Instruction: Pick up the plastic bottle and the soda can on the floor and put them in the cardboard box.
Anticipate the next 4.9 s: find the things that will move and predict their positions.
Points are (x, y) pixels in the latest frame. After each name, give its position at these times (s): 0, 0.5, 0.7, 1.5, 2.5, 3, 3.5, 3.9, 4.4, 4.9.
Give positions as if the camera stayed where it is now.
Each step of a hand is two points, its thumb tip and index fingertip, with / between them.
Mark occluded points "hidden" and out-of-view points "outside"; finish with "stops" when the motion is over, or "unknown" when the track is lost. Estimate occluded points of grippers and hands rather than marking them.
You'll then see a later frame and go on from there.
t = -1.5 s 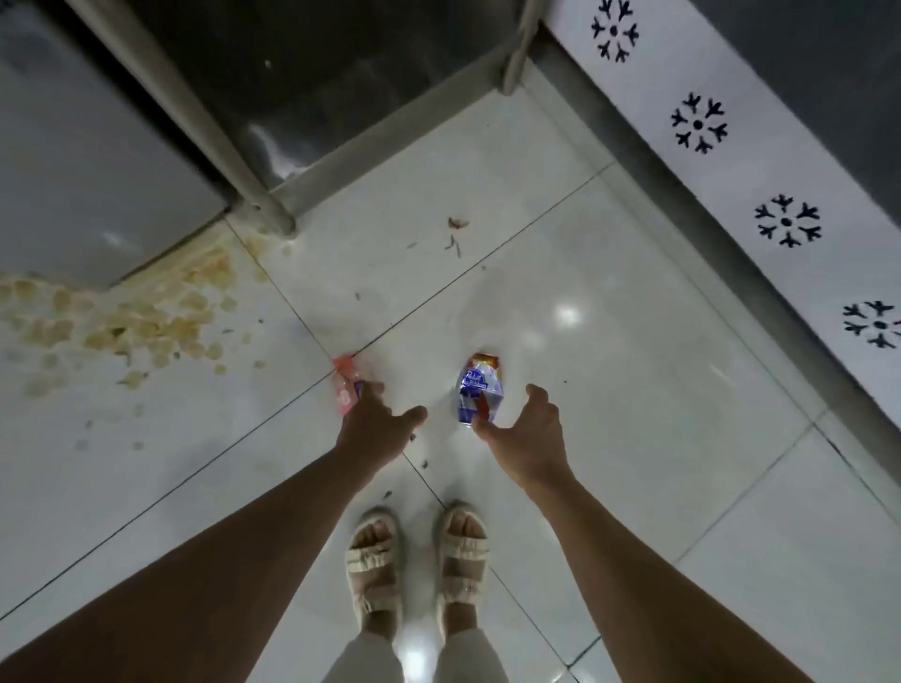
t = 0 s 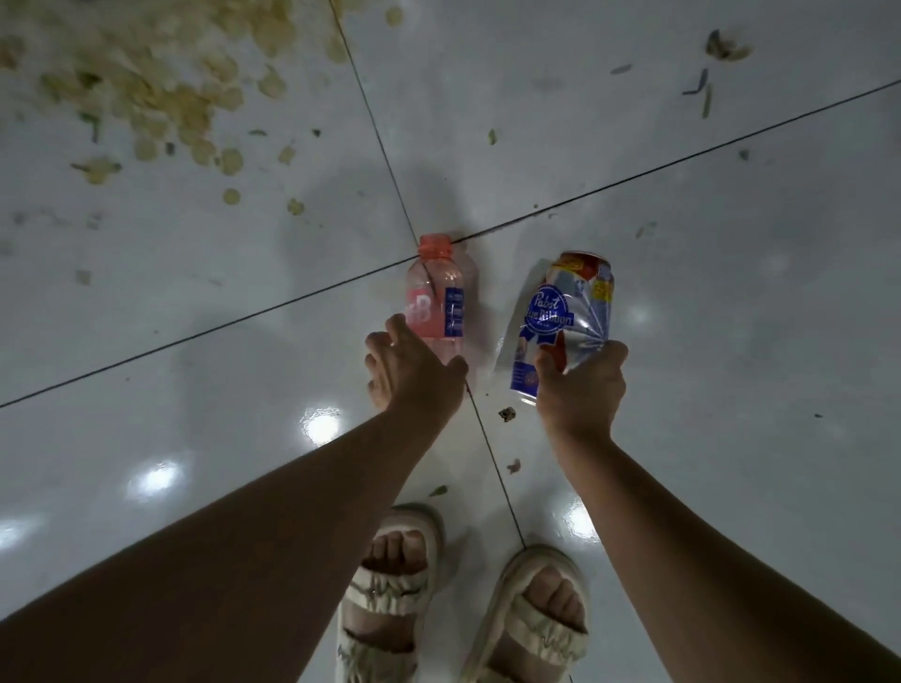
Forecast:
pink plastic bottle: (436, 310) (442, 312) (460, 271) hidden hidden hidden hidden hidden hidden hidden
dented blue and silver can: (565, 327) (569, 330) (644, 291) hidden hidden hidden hidden hidden hidden hidden
left hand: (459, 358)/(405, 317) (476, 355)/(421, 328) (498, 330)/(427, 294) unknown
right hand: (547, 345)/(592, 337) (554, 350)/(602, 337) (619, 316)/(686, 303) unknown

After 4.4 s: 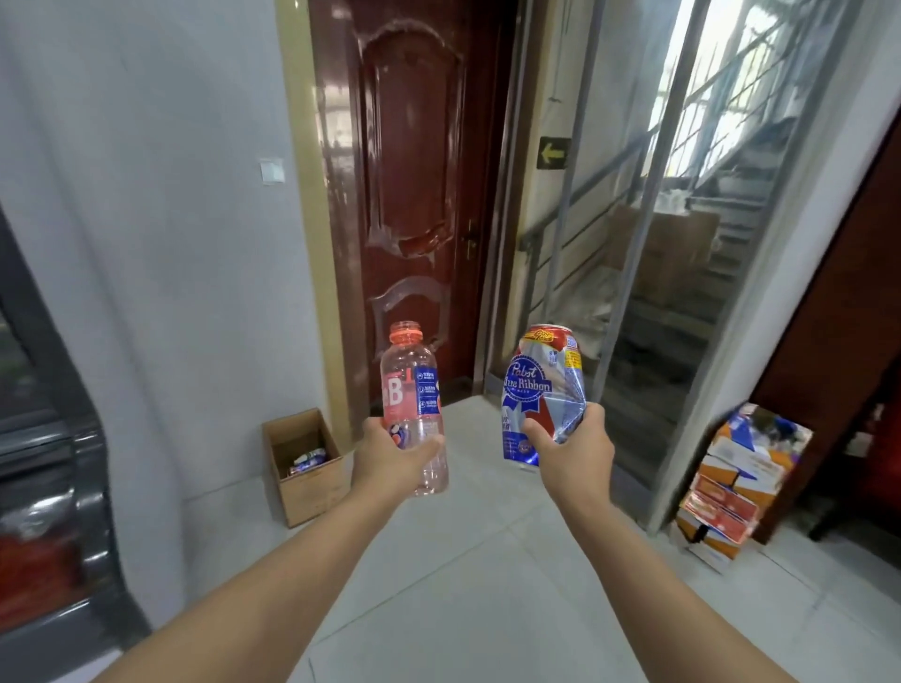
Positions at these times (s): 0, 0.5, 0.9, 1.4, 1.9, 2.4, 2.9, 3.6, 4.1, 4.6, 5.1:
pink plastic bottle: (412, 406) (468, 316) (465, 286) (453, 266) (406, 258) (358, 266) (323, 295) (294, 371) (307, 427) (307, 472) (307, 472)
dented blue and silver can: (542, 396) (550, 307) (526, 275) (493, 254) (438, 244) (375, 247) (325, 275) (286, 346) (295, 407) (302, 453) (302, 455)
left hand: (440, 435)/(396, 422) (487, 332)/(458, 328) (483, 297)/(457, 295) (468, 274)/(449, 273) (422, 263)/(402, 266) (374, 268)/(357, 275) (337, 292)/(324, 304) (304, 362)/(300, 378) (313, 417)/(312, 434) (314, 461)/(315, 479) (316, 460)/(312, 479)
right hand: (523, 413)/(563, 404) (540, 317)/(562, 312) (521, 282)/(536, 278) (491, 260)/(500, 256) (438, 251)/(444, 246) (379, 253)/(380, 249) (331, 278)/(326, 273) (292, 347)/(286, 343) (302, 406)/(294, 404) (310, 452)/(300, 450) (313, 455)/(301, 453)

